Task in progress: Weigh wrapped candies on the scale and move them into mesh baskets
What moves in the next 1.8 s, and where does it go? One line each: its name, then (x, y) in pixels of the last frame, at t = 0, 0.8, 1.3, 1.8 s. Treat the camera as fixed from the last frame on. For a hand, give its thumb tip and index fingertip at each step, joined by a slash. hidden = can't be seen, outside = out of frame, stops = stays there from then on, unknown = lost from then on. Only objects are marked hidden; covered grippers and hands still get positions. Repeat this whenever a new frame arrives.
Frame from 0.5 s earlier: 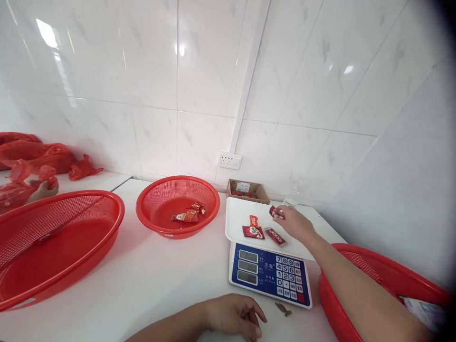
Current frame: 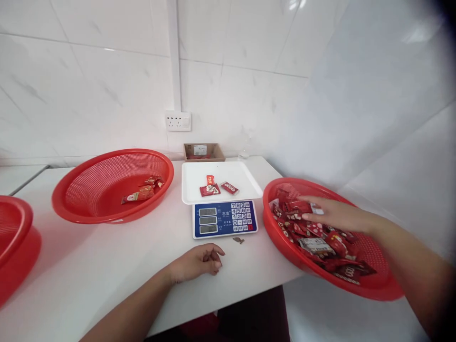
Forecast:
red snack packet with cream label: hidden (296, 231) (293, 220) (290, 208)
right hand: (299, 216)/(290, 200) (306, 224)/(299, 223) (298, 234)/(291, 235) (305, 228)/(293, 215)

